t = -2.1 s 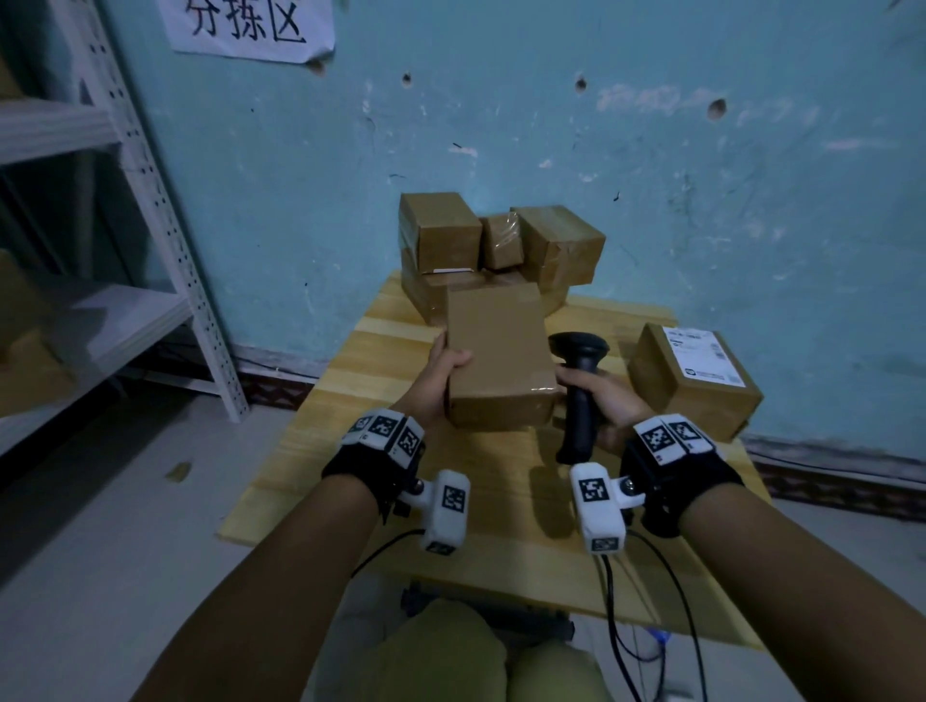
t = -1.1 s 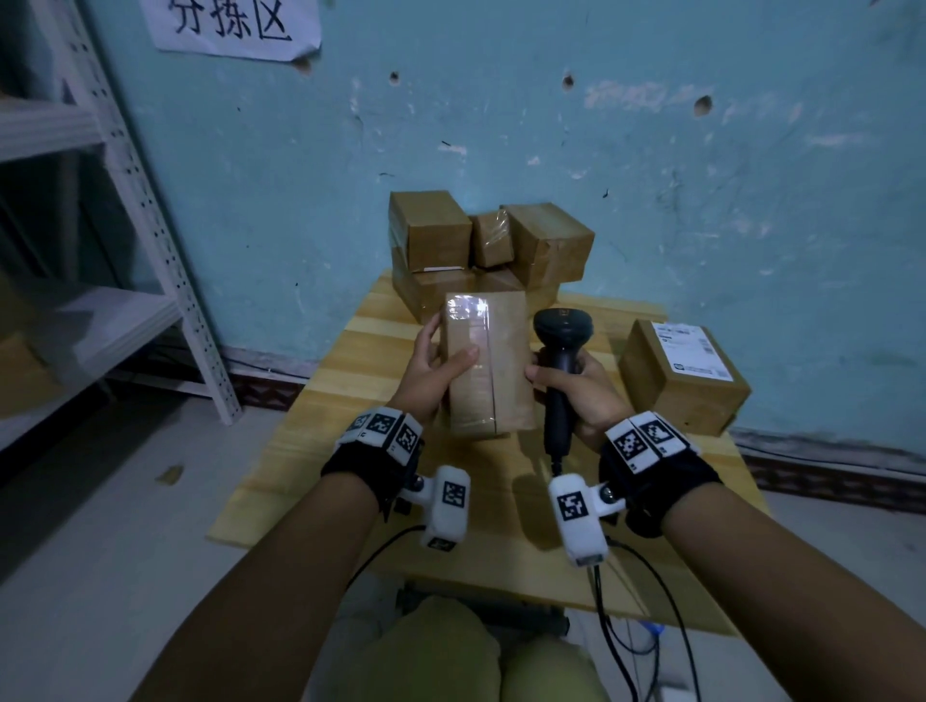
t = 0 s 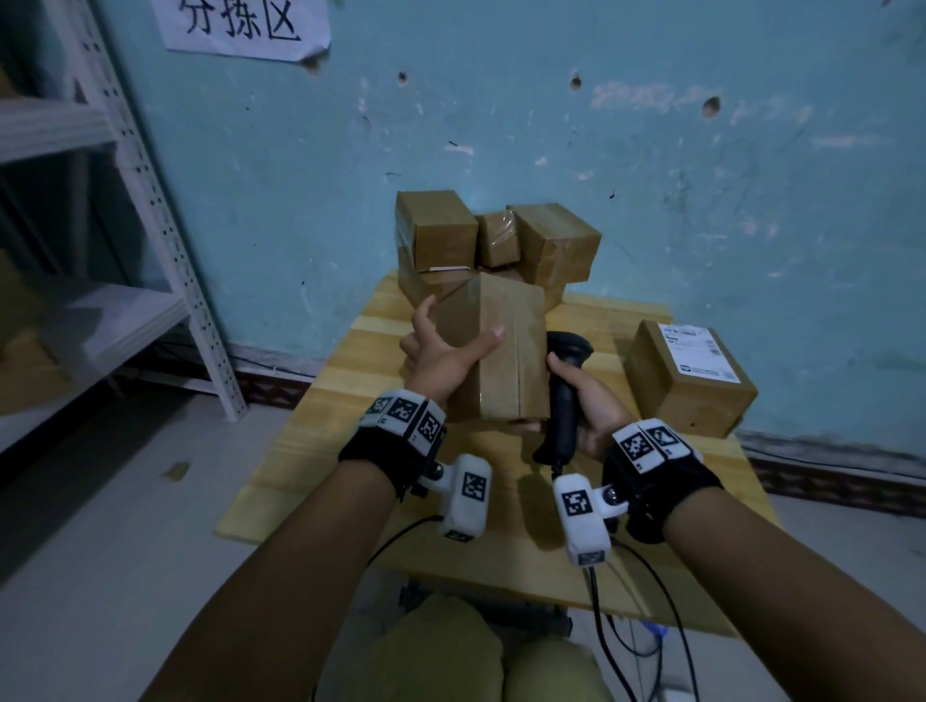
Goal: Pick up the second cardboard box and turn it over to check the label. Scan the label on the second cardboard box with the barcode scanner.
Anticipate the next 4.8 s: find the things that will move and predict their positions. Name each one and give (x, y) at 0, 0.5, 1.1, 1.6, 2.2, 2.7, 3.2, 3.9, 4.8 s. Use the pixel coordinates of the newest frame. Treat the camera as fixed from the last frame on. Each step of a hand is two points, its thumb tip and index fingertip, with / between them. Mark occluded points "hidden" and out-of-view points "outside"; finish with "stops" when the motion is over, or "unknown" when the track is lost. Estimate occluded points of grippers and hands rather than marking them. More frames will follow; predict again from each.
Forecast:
black barcode scanner: (563, 389) (558, 390) (571, 376) (579, 378) (589, 380) (590, 383) (595, 374) (597, 374) (588, 358)
cardboard box with shipping label: (492, 349) (490, 359) (491, 357) (499, 346) (501, 353) (503, 338) (505, 341) (507, 360) (508, 362)
left hand: (499, 329)/(433, 297) (456, 322)/(480, 334) (495, 366)/(430, 319) (480, 374)/(435, 302) (472, 353)/(433, 344) (474, 353)/(442, 336) (471, 367)/(429, 320) (468, 367)/(441, 359) (511, 397)/(458, 364)
right hand: (542, 358)/(525, 365) (532, 372)/(531, 374) (540, 371)/(547, 355) (556, 365)/(556, 356) (570, 363)/(568, 357) (566, 367)/(562, 357) (575, 357)/(577, 352) (579, 352)/(580, 349) (567, 339)/(568, 331)

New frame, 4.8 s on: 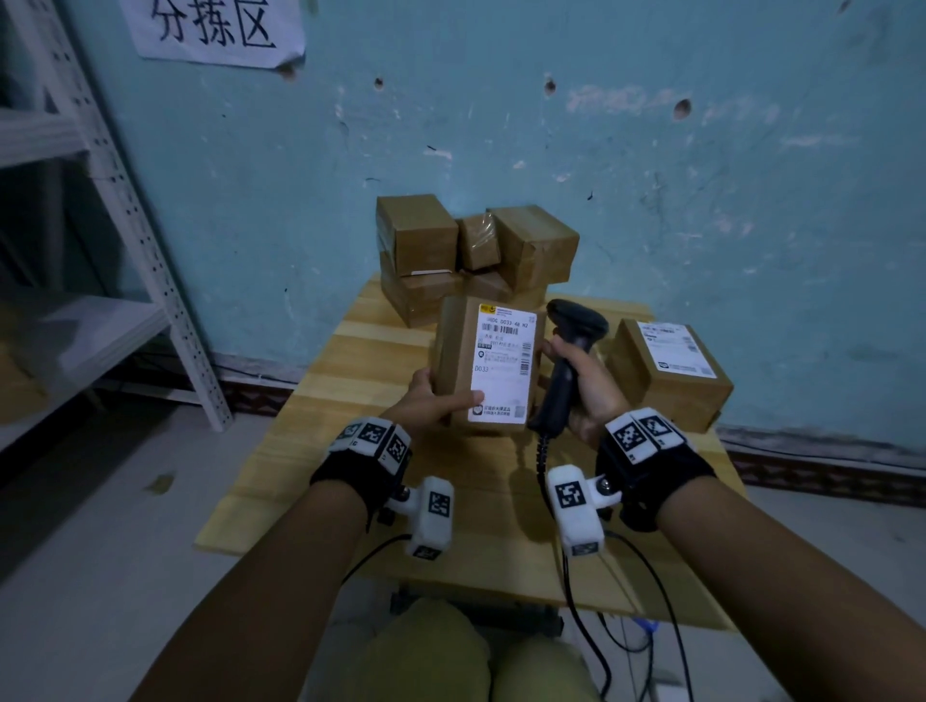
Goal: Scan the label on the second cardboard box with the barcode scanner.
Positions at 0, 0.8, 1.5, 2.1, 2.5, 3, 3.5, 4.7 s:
black barcode scanner: (566, 358) (566, 367) (558, 380) (560, 377) (563, 375) (574, 370) (578, 376) (714, 377)
cardboard box with shipping label: (488, 363) (447, 359) (448, 360) (445, 354) (444, 353) (447, 355) (444, 356) (593, 372)
left hand: (491, 399)/(440, 367) (463, 390)/(425, 390) (466, 388)/(416, 389) (458, 386)/(419, 389) (461, 384)/(425, 390) (471, 384)/(417, 389) (466, 383)/(416, 386) (575, 361)/(583, 377)
right hand: (544, 339)/(546, 331) (581, 318)/(537, 364) (577, 325)/(531, 395) (578, 323)/(530, 390) (579, 323)/(531, 390) (595, 314)/(541, 377) (596, 315)/(529, 370) (687, 361)/(686, 363)

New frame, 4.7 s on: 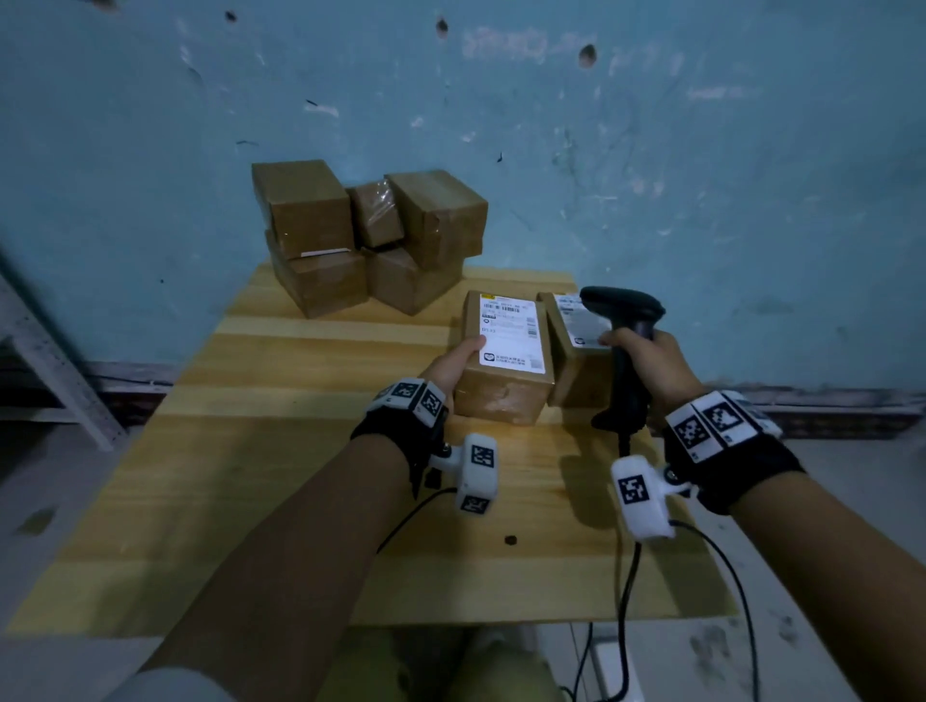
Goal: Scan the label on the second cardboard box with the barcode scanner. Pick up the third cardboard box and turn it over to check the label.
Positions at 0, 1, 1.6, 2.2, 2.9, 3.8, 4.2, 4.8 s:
black barcode scanner: (627, 352) (594, 313) (529, 201) (506, 208) (511, 287) (433, 401) stops
cardboard box with shipping label: (438, 216) (438, 216) (437, 211) (449, 216) (425, 251) (339, 369) (332, 365) (342, 400)
left hand: (486, 344)/(497, 360) (442, 260)/(428, 279) (415, 200)/(412, 220) (433, 188)/(427, 216) (394, 268)/(378, 272) (337, 452)/(262, 346) (331, 387)/(267, 381) (291, 378)/(333, 406)
right hand: (599, 337)/(599, 339) (561, 298)/(555, 309) (512, 184)/(508, 192) (492, 191)/(490, 201) (486, 279)/(482, 287) (396, 398)/(396, 393) (407, 391)/(399, 397) (410, 389)/(405, 391)

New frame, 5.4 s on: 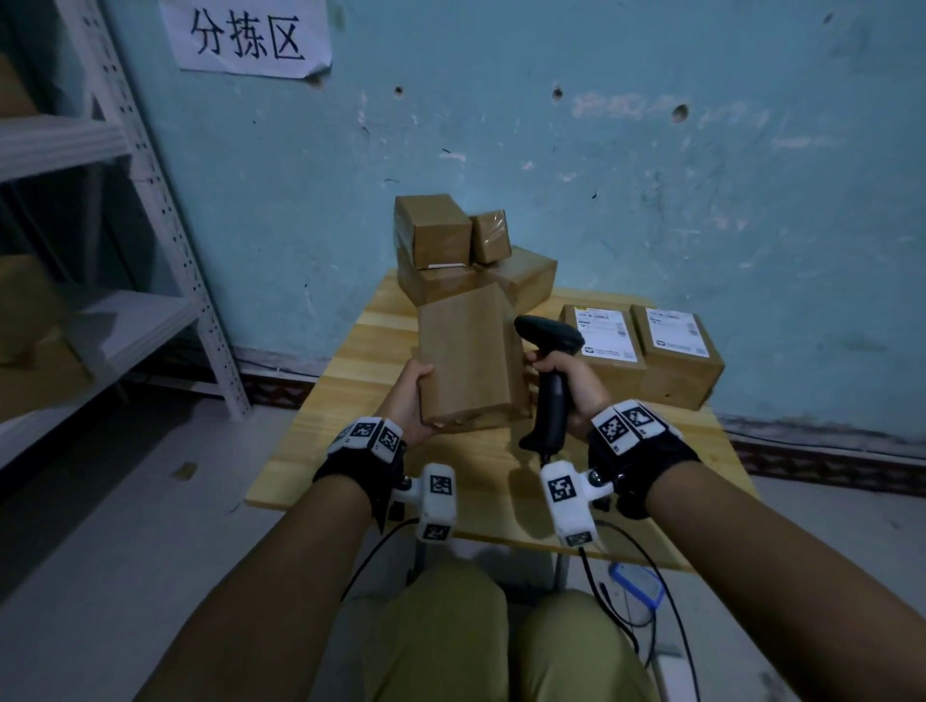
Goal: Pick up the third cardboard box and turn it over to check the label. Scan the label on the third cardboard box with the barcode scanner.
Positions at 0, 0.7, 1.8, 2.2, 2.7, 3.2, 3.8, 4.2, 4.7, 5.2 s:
black barcode scanner: (551, 376) (550, 378) (553, 372) (549, 370) (536, 366) (569, 350) (563, 359) (556, 361) (561, 366) (566, 368)
cardboard box with shipping label: (472, 358) (464, 369) (482, 363) (473, 362) (467, 356) (433, 344) stops
left hand: (434, 370)/(451, 370) (439, 334)/(460, 354) (469, 376)/(430, 337) (464, 384)/(423, 352) (465, 401)/(417, 359) (446, 390)/(396, 359) (440, 387)/(390, 362) stops
right hand: (530, 367)/(527, 361) (529, 365)/(519, 354) (538, 361)/(530, 356) (532, 360)/(532, 368) (519, 357)/(512, 355) (556, 312)/(532, 341) (575, 303)/(537, 376) (568, 310)/(530, 378) (577, 314)/(509, 354) (582, 315)/(515, 372)

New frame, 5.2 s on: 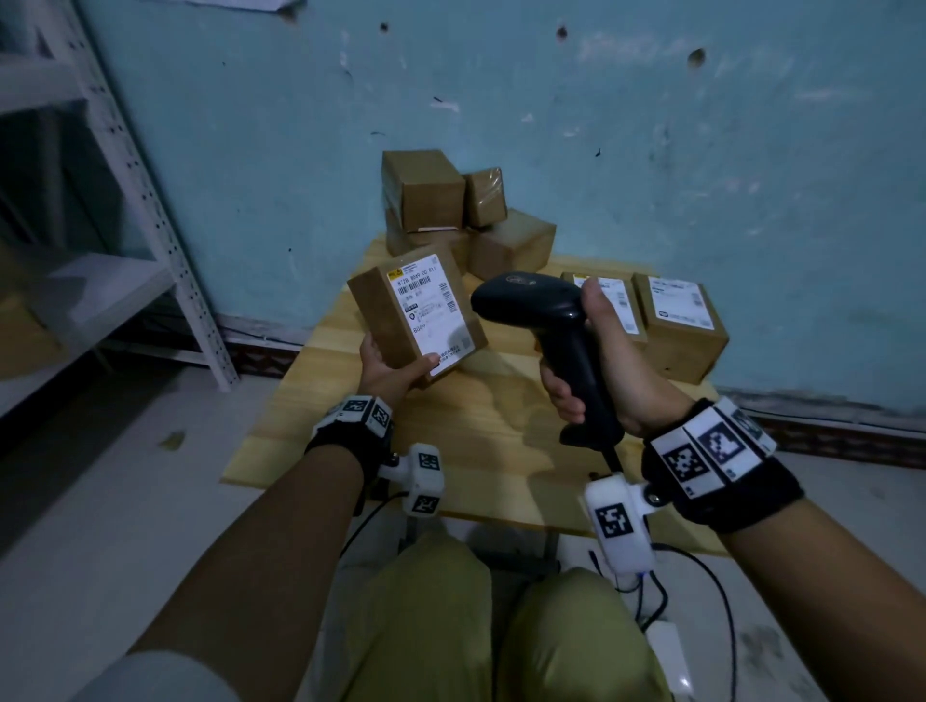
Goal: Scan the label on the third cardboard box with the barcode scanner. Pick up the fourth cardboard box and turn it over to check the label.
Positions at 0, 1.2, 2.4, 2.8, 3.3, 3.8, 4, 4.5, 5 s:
black barcode scanner: (566, 342) (788, 366) (847, 456) (790, 354) (533, 213) (492, 214) (496, 242) (493, 232) (477, 212)
cardboard box with shipping label: (418, 311) (666, 317) (706, 408) (690, 410) stops
left hand: (431, 363)/(375, 332) (650, 309)/(653, 312) (695, 386)/(641, 388) (594, 339)/(590, 344) (399, 239)/(405, 245) (396, 174)/(376, 201) (407, 155)/(380, 199) (416, 178)/(404, 209) (387, 181)/(394, 205)
right hand: (586, 283)/(509, 345) (752, 367)/(756, 355) (815, 449)/(818, 438) (761, 348)/(751, 322) (509, 198)/(503, 205) (472, 202)/(470, 209) (478, 232)/(475, 236) (475, 220)/(473, 223) (464, 197)/(451, 197)

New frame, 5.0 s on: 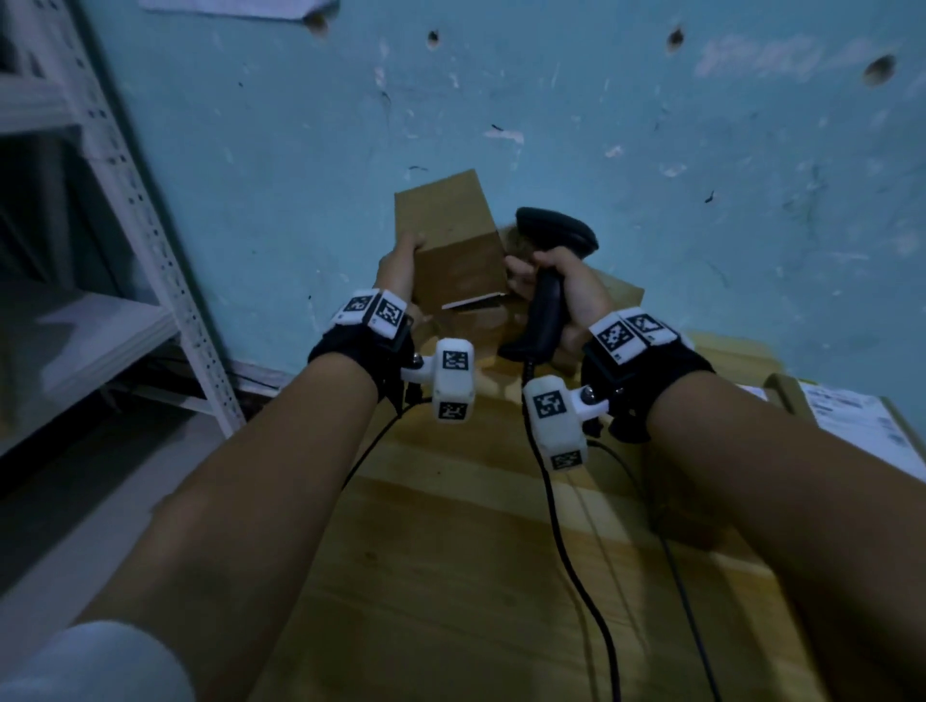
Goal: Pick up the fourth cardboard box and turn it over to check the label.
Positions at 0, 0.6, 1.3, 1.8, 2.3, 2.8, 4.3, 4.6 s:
black barcode scanner: (547, 281) (579, 392) (614, 594) (611, 584) (601, 558) (602, 570) (615, 572) (616, 580)
plain taped cardboard box: (451, 242) (476, 356) (489, 512) (487, 499) (460, 482) (476, 458) (477, 481) (479, 489)
left hand: (423, 231)/(431, 259) (474, 454)/(391, 344) (483, 615)/(415, 497) (426, 528)/(447, 499) (395, 500)/(396, 478) (402, 514)/(429, 482) (485, 621)/(397, 500) (507, 653)/(410, 498)
right hand: (530, 259)/(511, 259) (548, 365)/(520, 373) (565, 565)/(578, 549) (561, 542)/(584, 545) (549, 530)/(589, 509) (550, 518)/(564, 529) (543, 581)/(580, 522) (556, 579)/(585, 528)

